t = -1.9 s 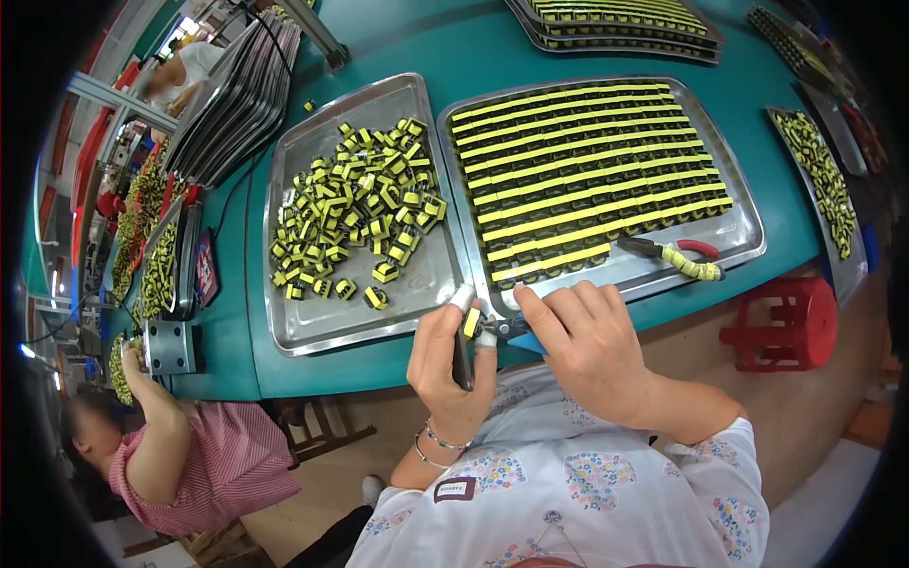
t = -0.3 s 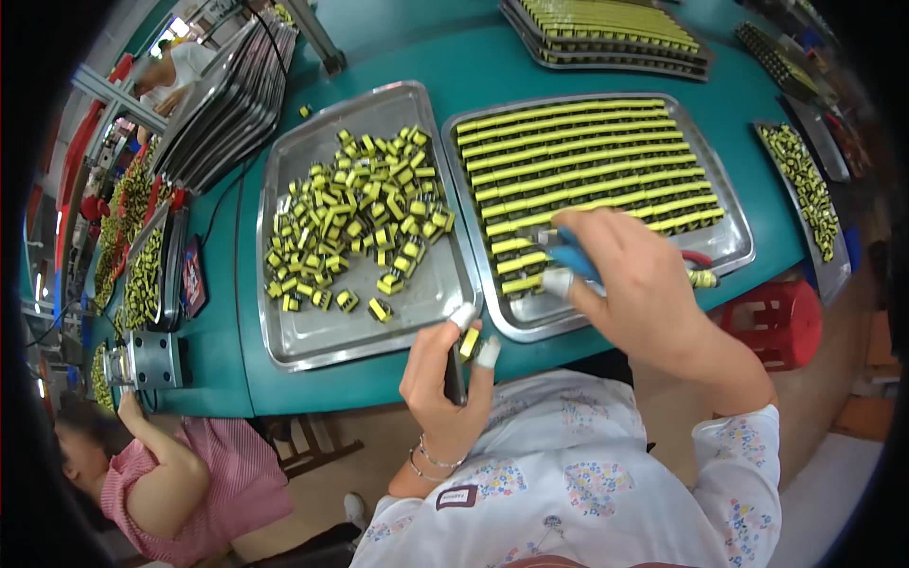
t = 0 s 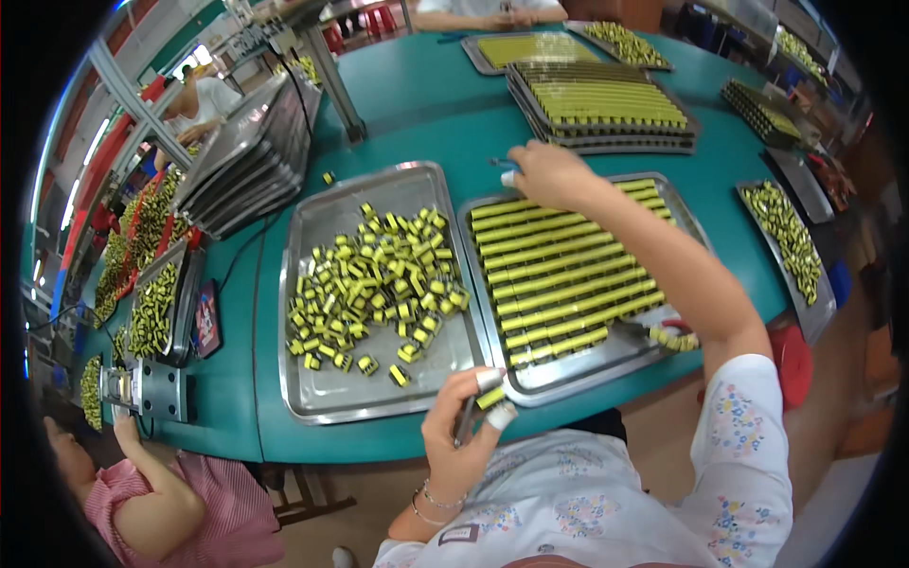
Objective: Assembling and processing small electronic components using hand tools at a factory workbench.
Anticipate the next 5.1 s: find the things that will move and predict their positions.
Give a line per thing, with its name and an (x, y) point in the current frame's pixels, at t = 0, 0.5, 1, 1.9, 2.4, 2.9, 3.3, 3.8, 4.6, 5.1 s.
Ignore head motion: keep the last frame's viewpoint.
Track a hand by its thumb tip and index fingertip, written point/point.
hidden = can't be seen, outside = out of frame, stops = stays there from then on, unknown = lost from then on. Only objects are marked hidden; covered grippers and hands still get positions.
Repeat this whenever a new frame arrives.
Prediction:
blue-handled cutters: (507, 165) (484, 162) stops
pliers with red and yellow-taped handles: (659, 334) (659, 334) (659, 334) (692, 340) (650, 362) (624, 384) (665, 344) (624, 335) (647, 360) (565, 426)
dark square plate: (464, 420) (448, 408) (520, 410) (525, 396) (529, 398) (534, 405) (464, 422) (431, 421) (341, 419) (419, 379)
small yellow and black component: (491, 398) (479, 384) (561, 402) (562, 388) (575, 383) (582, 388) (630, 337) (625, 334) (617, 329) (617, 329)
small yellow and black component: (399, 375) (399, 375) (399, 375) (399, 375) (399, 375) (399, 375) (399, 375) (399, 375) (399, 375) (430, 378)
left hand: (510, 406)/(492, 377) (490, 393)/(471, 365) (552, 409)/(543, 379) (559, 393)/(550, 366) (566, 396)/(559, 362) (578, 408)/(570, 369) (493, 412)/(486, 382) (453, 405)/(449, 382) (355, 391)/(341, 373) (412, 377)/(404, 356)
right hand: (510, 181)/(522, 165) (477, 254)/(461, 237) (584, 412)/(570, 380) (701, 340)/(701, 338) (661, 364)/(619, 348) (584, 398)/(589, 372) (640, 352)/(640, 325) (630, 339)/(621, 319) (622, 379)/(622, 359) (538, 460)/(542, 430)

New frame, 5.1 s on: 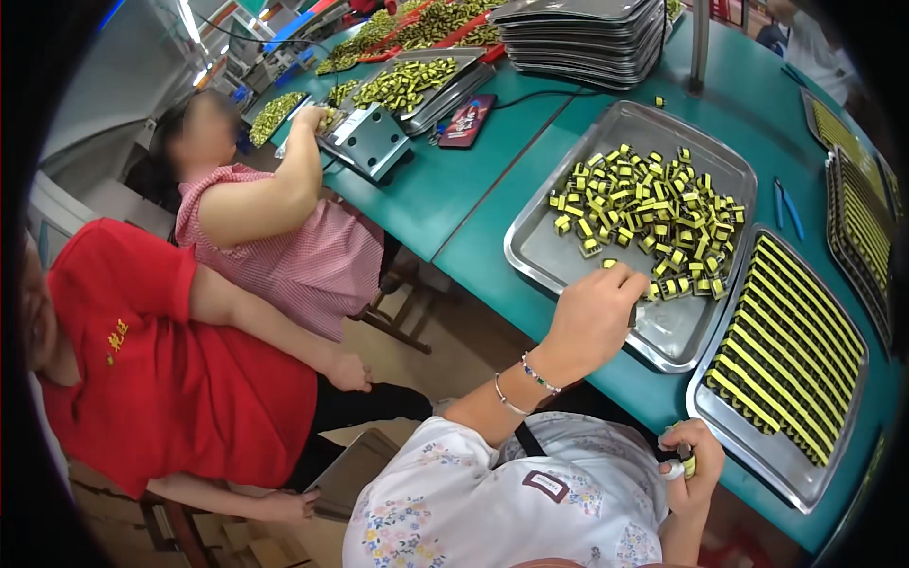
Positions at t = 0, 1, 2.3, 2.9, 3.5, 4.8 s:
pliers with red and yellow-taped handles: (685, 459) (724, 447) (766, 439) (797, 426) (781, 371) (728, 441)
dark square plate: (631, 315) (672, 373) (686, 373) hidden hidden (683, 380)
small yellow and black component: (651, 322) (704, 386) (718, 384) (697, 379) (674, 373) (716, 387)
left hand: (625, 308)/(639, 287) (703, 383)/(713, 361) (717, 398)/(722, 372) (714, 441)/(737, 414) (670, 378)/(690, 357) (715, 397)/(722, 363)
right hand: (648, 464)/(669, 444) (711, 454)/(731, 426) (756, 442)/(775, 417) (775, 416)/(800, 398) (773, 382)/(796, 367) (717, 451)/(740, 425)

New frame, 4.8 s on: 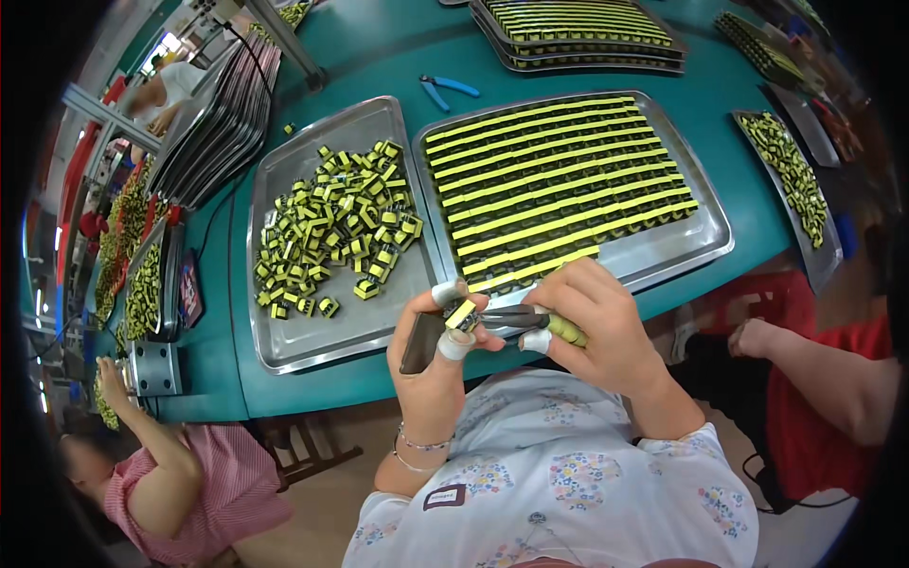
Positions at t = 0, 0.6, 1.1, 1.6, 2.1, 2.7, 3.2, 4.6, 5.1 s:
pliers with red and yellow-taped handles: (545, 322) (544, 329) (545, 333) (549, 332) (560, 320) (555, 325) (547, 334) (553, 314) (515, 350)
dark square plate: (420, 344) (436, 354) (436, 354) (440, 356) (438, 348) (441, 353) (446, 360) (427, 336) (452, 343)
small yellow and black component: (460, 314) (473, 322) (470, 322) (474, 324) (473, 319) (472, 319) (480, 327) (506, 331) (498, 336)
left hand: (461, 327)/(454, 286) (491, 338)/(455, 301) (490, 337)/(453, 299) (499, 336)/(462, 307) (485, 331)/(464, 300) (493, 334)/(454, 304) (497, 340)/(458, 307) (362, 340)/(412, 270) (369, 364)/(428, 247)
right hand: (549, 336)/(537, 303) (543, 342)/(540, 317) (545, 341)/(540, 315) (546, 340)/(545, 317) (553, 336)/(556, 312) (549, 339)/(549, 310) (547, 341)/(545, 320) (514, 349)/(501, 305) (504, 360)/(480, 320)

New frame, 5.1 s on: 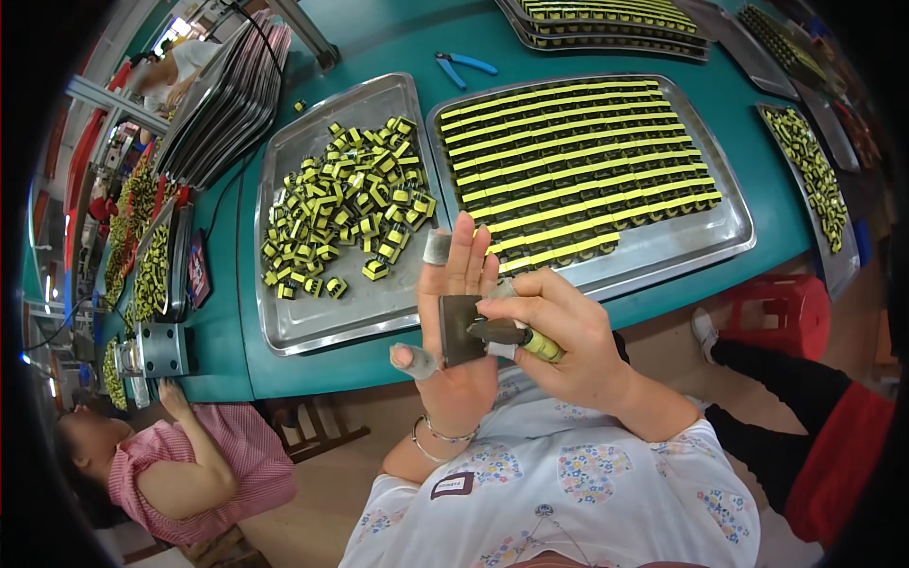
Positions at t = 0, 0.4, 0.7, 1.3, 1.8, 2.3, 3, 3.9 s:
pliers with red and yellow-taped handles: (525, 338) (527, 340) (532, 326) (530, 336) (539, 354) (558, 376) (627, 239) (627, 256)
dark square plate: (460, 329) (473, 331) (477, 330) (476, 327) (483, 338) (460, 312) (361, 276) hidden
small yellow and black component: (509, 322) (502, 326) (497, 329) (493, 336) (492, 340) (535, 354) hidden hidden
small yellow and black component: (375, 268) (375, 268) (375, 268) (375, 268) (375, 268) (375, 268) (375, 277) (330, 267)
left hand: (371, 351)/(437, 228) (403, 363)/(453, 228) (414, 353)/(467, 228) (420, 349)/(454, 229) (405, 313)/(498, 240) (424, 303)/(475, 257) (386, 274)/(362, 253) (330, 271)/(337, 258)
right hand: (514, 348)/(490, 306) (515, 351)/(498, 315) (520, 340)/(510, 306) (515, 340)/(506, 318) (519, 352)/(497, 325) (551, 351)/(538, 340) (634, 246)/(635, 228) (611, 275)/(632, 247)

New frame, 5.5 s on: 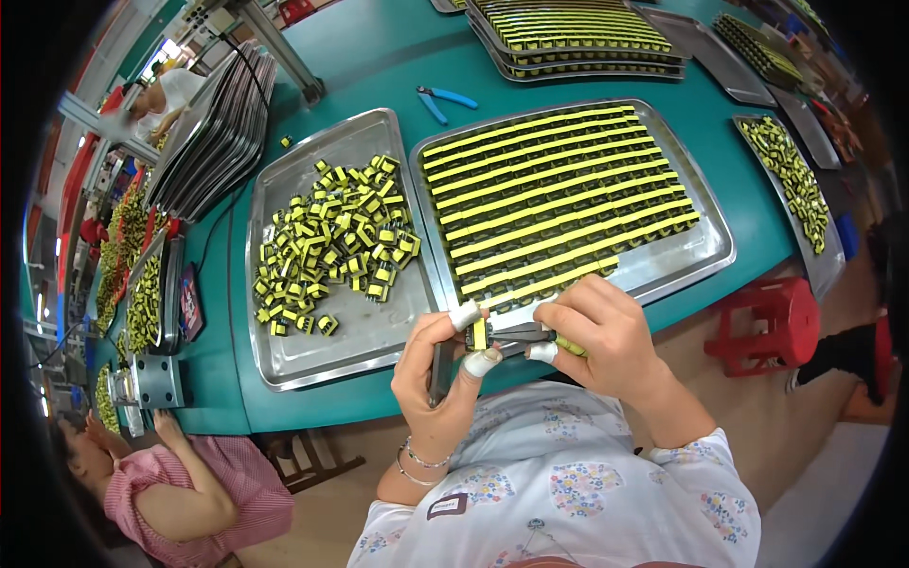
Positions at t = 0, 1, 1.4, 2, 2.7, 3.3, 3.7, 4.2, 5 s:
pliers with red and yellow-taped handles: (554, 338) (551, 339) (561, 330) (550, 334) (514, 376) (521, 369) (511, 408) (644, 264) (614, 268)
dark square plate: (440, 372) (447, 372) (440, 357) (434, 356) (458, 363) (476, 363) (492, 358) (322, 337) (306, 323)
small yellow and black component: (477, 334) (483, 338) (491, 333) (516, 343) (476, 363) hidden hidden hidden hidden
left hand: (489, 348)/(464, 312) (497, 352)/(474, 317) (479, 337)/(474, 298) (406, 342)/(440, 294) (385, 409)/(417, 265) (407, 386)/(461, 266) (475, 349)/(498, 289) (331, 329)/(329, 301) (315, 317)/(310, 299)
right hand: (550, 345)/(543, 318) (548, 348)/(546, 322) (542, 352)/(540, 315) (517, 361)/(507, 321) (504, 378)/(486, 350) (511, 379)/(497, 351) (516, 378)/(501, 373) (641, 275)/(643, 252) (616, 287)/(621, 269)

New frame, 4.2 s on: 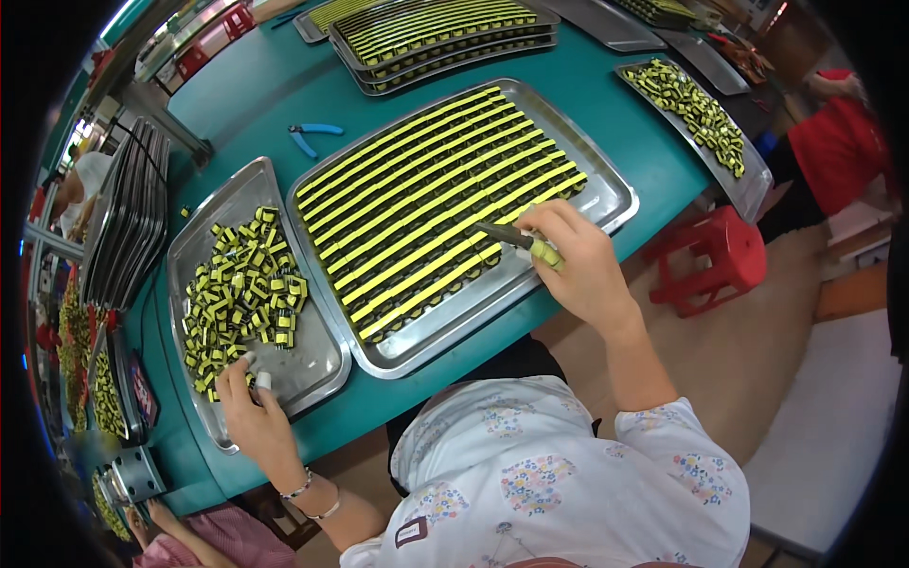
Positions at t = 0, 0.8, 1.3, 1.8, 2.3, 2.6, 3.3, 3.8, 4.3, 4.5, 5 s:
pliers with red and yellow-taped handles: (530, 243) (497, 255) (723, 243) (693, 218) (515, 242) (490, 258) (503, 265) (523, 249) (475, 243) (450, 252) (423, 323)
dark square plate: (253, 392) (242, 381) (236, 391) hidden hidden hidden hidden hidden hidden hidden (343, 391)
small yellow and black component: hidden hidden hidden hidden hidden hidden hidden hidden hidden (308, 335) (342, 341)
left hand: (258, 382)/(249, 357) (248, 373)/(240, 358) (243, 368)/(234, 359) (252, 371)/(255, 360) (236, 398)/(233, 382) (233, 388)/(233, 374) (213, 393)/(211, 373) (229, 385)/(240, 351) (256, 337)/(302, 328) (277, 343)/(311, 330) (311, 350)/(344, 315)
right hand: (531, 254)/(524, 231) (506, 274)/(503, 254) (727, 216)/(717, 211) (674, 211)/(671, 200) (480, 244)/(494, 225) (458, 264)/(474, 243) (476, 273)/(491, 249) (485, 264)/(489, 254) (456, 254)/(442, 265) (434, 266)/(425, 282) (430, 338)/(405, 309)

